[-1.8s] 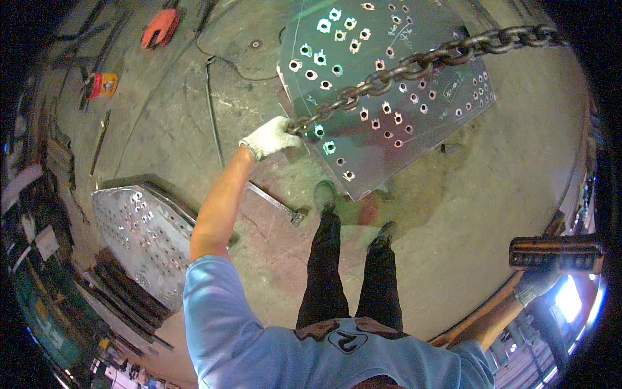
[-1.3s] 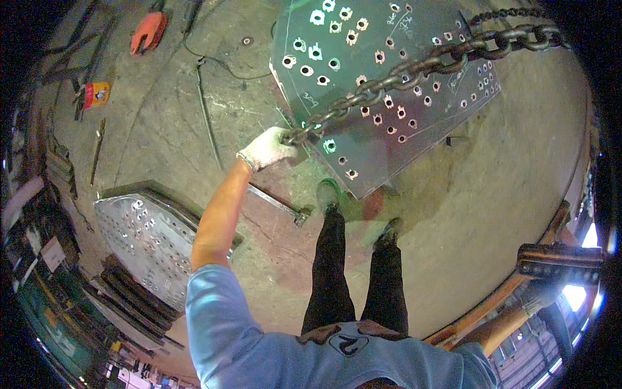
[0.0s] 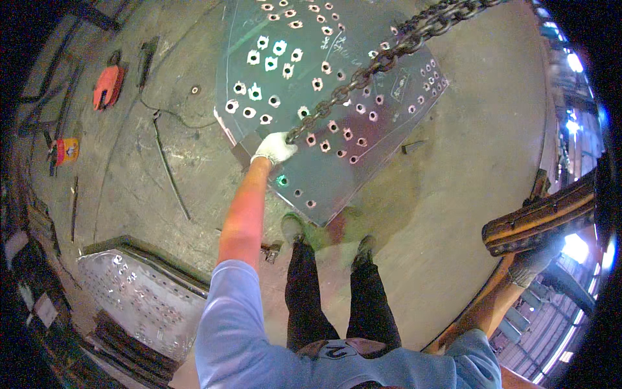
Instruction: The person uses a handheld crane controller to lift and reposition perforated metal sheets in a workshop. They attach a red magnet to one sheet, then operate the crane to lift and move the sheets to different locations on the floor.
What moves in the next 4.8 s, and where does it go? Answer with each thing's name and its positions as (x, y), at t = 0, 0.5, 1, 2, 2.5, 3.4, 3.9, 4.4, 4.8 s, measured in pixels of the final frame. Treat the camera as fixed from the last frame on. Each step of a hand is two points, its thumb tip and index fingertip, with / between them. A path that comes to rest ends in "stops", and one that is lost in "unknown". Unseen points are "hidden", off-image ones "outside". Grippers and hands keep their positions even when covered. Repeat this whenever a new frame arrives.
yellow crane pendant controller: (540, 220) (550, 210) (559, 208) (562, 178) (570, 147) (557, 186) (533, 250) (508, 293) (498, 302)
perforated steel plate with white-ringed holes: (326, 92) (326, 92) (326, 92) (326, 92) (326, 92) (511, 226) (461, 288) (425, 319) (418, 326)
lifting chain with steel plate hook: (326, 105) (313, 128) (313, 128) (313, 128) (313, 128) (497, 284) (422, 333) (391, 340) (399, 338)
lifting chain with steel plate hook: (413, 21) (413, 21) (413, 21) (413, 21) (413, 21) (451, 10) (469, 22) (469, 35) (451, 41)
left hand: (294, 146)/(292, 138) (281, 202)/(263, 192) (347, 345)/(345, 345) (433, 321)/(430, 320) (452, 311)/(445, 308) (424, 311)/(419, 308) (388, 326)/(384, 322) (365, 346)/(363, 342) (362, 353)/(359, 349)
right hand: (559, 223)/(558, 207) (553, 228)/(549, 212) (551, 221)/(553, 206) (559, 187)/(559, 174) (569, 152)/(567, 143) (557, 192)/(556, 179) (532, 258)/(535, 242) (506, 303)/(512, 283) (497, 310)/(502, 294)

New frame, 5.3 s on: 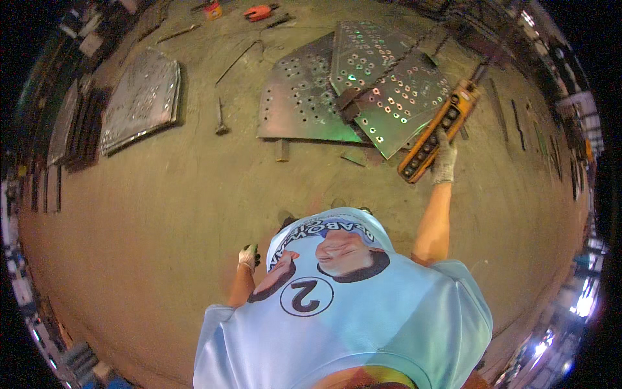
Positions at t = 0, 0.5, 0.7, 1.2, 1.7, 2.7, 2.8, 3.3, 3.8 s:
yellow crane pendant controller: (439, 131) (392, 105) (385, 98) (380, 101) (400, 98) (444, 126) (437, 125) (355, 112) (328, 108)
perforated steel plate with white-ringed holes: (389, 86) (384, 82) (391, 81) (399, 87) (382, 88) (391, 94) (391, 94) (375, 87) (374, 80)
lifting chain with steel plate hook: (377, 80) (360, 98) (351, 94) (349, 89) (357, 62) (372, 52) (369, 55) (337, 60) (333, 64)
lifting chain with steel plate hook: (437, 49) (438, 49) (438, 49) (452, 58) (454, 60) (479, 70) (477, 72) hidden hidden
left hand: (257, 243)/(255, 243) (346, 156)/(340, 147) (364, 147)/(353, 136) (356, 150)/(345, 139) (373, 153)/(361, 135) (405, 171)/(397, 154) (401, 171)/(392, 153) (320, 160)/(325, 142) (295, 148)/(304, 133)
right hand: (439, 130)/(441, 124) (393, 103)/(383, 100) (385, 99)/(379, 98) (383, 102)/(377, 100) (402, 101)/(395, 99) (436, 132)/(435, 125) (431, 130)/(430, 123) (346, 116)/(349, 111) (323, 111)/(326, 107)

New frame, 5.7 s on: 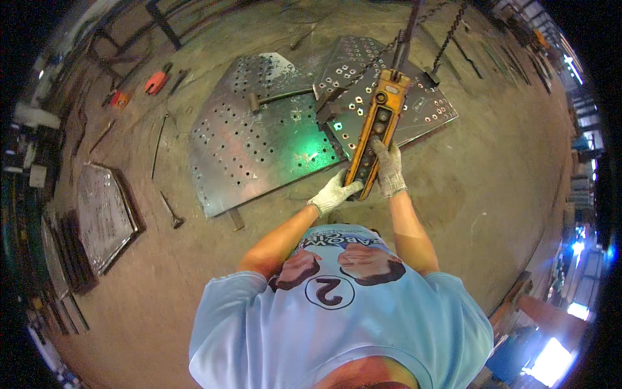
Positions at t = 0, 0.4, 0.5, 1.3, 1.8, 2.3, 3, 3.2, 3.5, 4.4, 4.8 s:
yellow crane pendant controller: (378, 131) (380, 127) (383, 126) (403, 119) (400, 107) (392, 104) (386, 109) (390, 109) (396, 108) (337, 88) (330, 82)
perforated steel plate with white-ringed holes: (379, 92) (389, 89) (388, 89) (404, 81) (350, 72) (338, 90) (365, 104) (347, 98) (324, 94) (305, 79) (302, 59)
lifting chain with steel plate hook: (348, 86) (355, 75) (356, 72) (341, 36) (286, 32) (300, 50) (324, 58) (315, 53) (299, 58) (290, 54) (290, 42)
lifting chain with steel plate hook: (440, 56) (446, 57) (448, 59) (469, 36) (429, 25) (424, 42) (447, 64) (434, 59) (420, 24) (393, 17) (382, 15)
left hand: (363, 184)/(352, 169) (368, 177)/(360, 164) (368, 174)/(361, 162) (401, 184)/(394, 169) (386, 171)/(382, 159) (387, 157)/(379, 145) (384, 163)/(376, 154) (347, 159)/(341, 155) (241, 191)/(242, 188) (179, 168)/(182, 170) (152, 142)/(153, 148)
right hand: (374, 141)/(373, 136) (379, 135)/(380, 128) (379, 134)/(380, 128) (403, 134)/(408, 126) (393, 121)/(397, 113) (389, 112)/(389, 104) (381, 129)/(385, 114) (384, 126)/(391, 114) (390, 113)/(401, 107) (329, 90)/(348, 94) (321, 80)/(340, 88)

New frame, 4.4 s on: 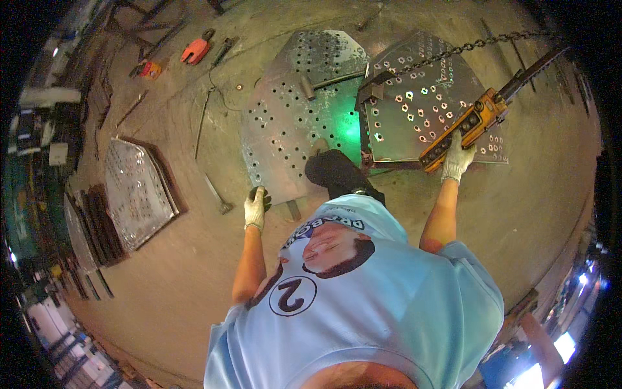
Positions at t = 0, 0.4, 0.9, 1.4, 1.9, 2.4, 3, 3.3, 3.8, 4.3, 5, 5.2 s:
yellow crane pendant controller: (464, 129) (458, 120) (455, 129) (469, 135) (463, 99) (439, 94) (435, 166) (459, 177) (457, 200) (438, 218) (473, 215) (488, 208)
perforated steel plate with white-ringed holes: (428, 105) (425, 78) (422, 70) (421, 64) (416, 68) (421, 61) (410, 77) (413, 91) (436, 152) (433, 172) (431, 130) (444, 122)
lifting chain with steel plate hook: (413, 68) (411, 70) (410, 67) (408, 60) (413, 66) (406, 65) (403, 63) (406, 65) (414, 66) (413, 76) stops
lifting chain with steel plate hook: (533, 76) (519, 63) (512, 57) (502, 49) (504, 51) (507, 54) (501, 68) (509, 94) (532, 168) (529, 191) (522, 138) (526, 132)
left hand: (262, 188)/(263, 187) (218, 149)/(219, 155) (230, 107)/(228, 112) (241, 80)/(239, 86) (229, 270)/(232, 278) (179, 75)/(178, 77) (207, 207)/(203, 210) (200, 186)/(201, 188) (232, 275)/(227, 272) (229, 261)/(228, 260) (249, 247)/(247, 249) (268, 227)/(264, 228)
right hand: (458, 131)/(470, 137) (451, 117)/(465, 129) (446, 124)/(457, 134) (466, 129)/(473, 140) (467, 93)/(468, 97) (421, 100)/(444, 101) (414, 164)/(447, 177) (442, 175)/(465, 181) (436, 210)/(456, 200) (415, 231)/(435, 218) (455, 222)/(472, 217) (470, 212)/(488, 211)

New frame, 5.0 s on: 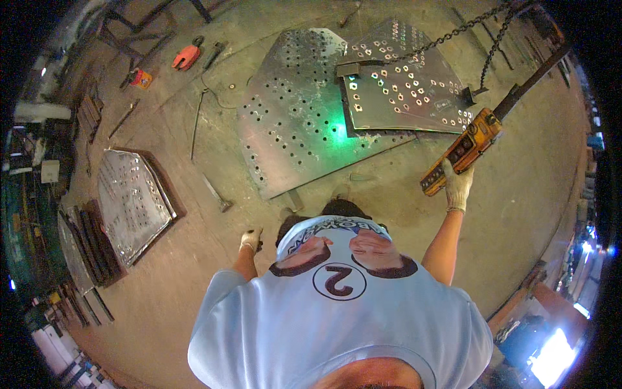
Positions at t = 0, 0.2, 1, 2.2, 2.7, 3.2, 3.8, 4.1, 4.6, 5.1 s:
yellow crane pendant controller: (463, 151) (477, 147) (500, 145) (504, 135) (504, 148) (498, 145) (452, 87) hidden hidden hidden
perforated steel plate with white-ringed holes: (404, 84) (417, 78) (394, 84) stops
lifting chain with steel plate hook: (391, 60) (394, 60) (385, 61) (379, 66) (407, 68) (434, 61) stops
lifting chain with steel plate hook: (485, 70) (492, 69) (477, 88) stops
left hand: (261, 226)/(259, 230) (277, 202)/(274, 205) (305, 127)/(296, 132) (366, 74)/(361, 75) (395, 80)/(388, 82) (305, 99)/(295, 97) (252, 288)/(253, 298) (214, 302)/(223, 309) (166, 294)/(174, 298) (173, 258)/(177, 265)
right hand: (446, 160)/(463, 155) (461, 152)/(479, 151) (489, 137)/(499, 145) (494, 129)/(509, 141) (493, 141)/(505, 155) (483, 137)/(500, 148) (439, 90)/(455, 99) (282, 123)/(296, 117) (269, 156)/(273, 158) (263, 184)/(268, 183)

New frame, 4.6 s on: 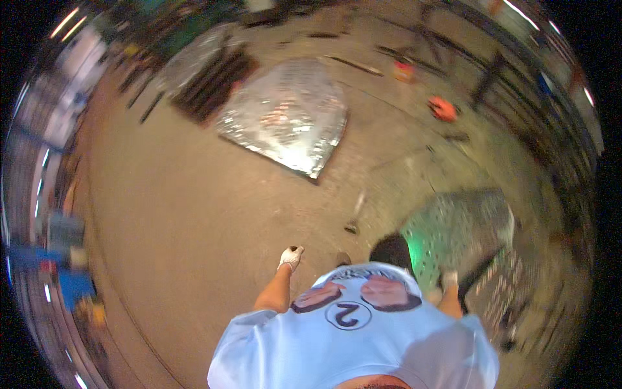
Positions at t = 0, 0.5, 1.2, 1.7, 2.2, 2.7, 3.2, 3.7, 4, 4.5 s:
red lifting clamp: (442, 109) (442, 109) (442, 109) (442, 109) (442, 109) (442, 109) (445, 119) (438, 124) (438, 125) (436, 120)
left hand: (306, 250)/(300, 252) (329, 232)/(322, 235) (373, 123)/(366, 129) (389, 75)/(382, 77) (458, 57)/(456, 58) (503, 53)/(508, 48) (507, 62)/(514, 61) (506, 64)/(513, 65) stops
right hand: (444, 271)/(443, 272) (423, 274)/(423, 275) (463, 194)/(465, 203) (418, 175)/(413, 177) (449, 134)/(450, 140) (465, 108)/(463, 118) (460, 117)/(460, 120) (462, 118)/(460, 119) (456, 108)/(456, 111) (446, 97)/(445, 100)

